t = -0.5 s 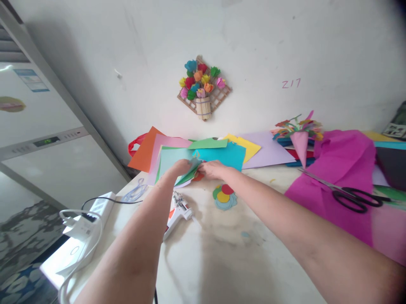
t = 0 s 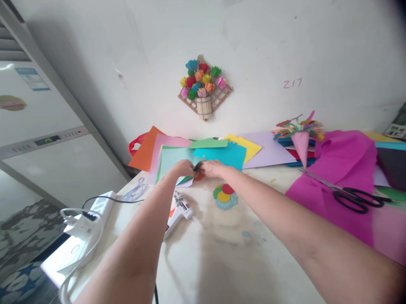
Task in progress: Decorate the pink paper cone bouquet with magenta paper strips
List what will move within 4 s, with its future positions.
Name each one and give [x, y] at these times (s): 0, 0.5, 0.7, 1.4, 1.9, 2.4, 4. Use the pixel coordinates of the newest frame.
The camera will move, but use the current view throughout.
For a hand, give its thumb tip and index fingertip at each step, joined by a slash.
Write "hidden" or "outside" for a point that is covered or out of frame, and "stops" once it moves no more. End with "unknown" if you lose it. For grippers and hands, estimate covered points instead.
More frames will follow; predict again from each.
left hand: [196, 175]/[192, 174] [193, 174]/[193, 175] [193, 174]/[192, 176] [190, 171]/[189, 171] [189, 165]/[187, 168] [190, 164]/[188, 169] unknown

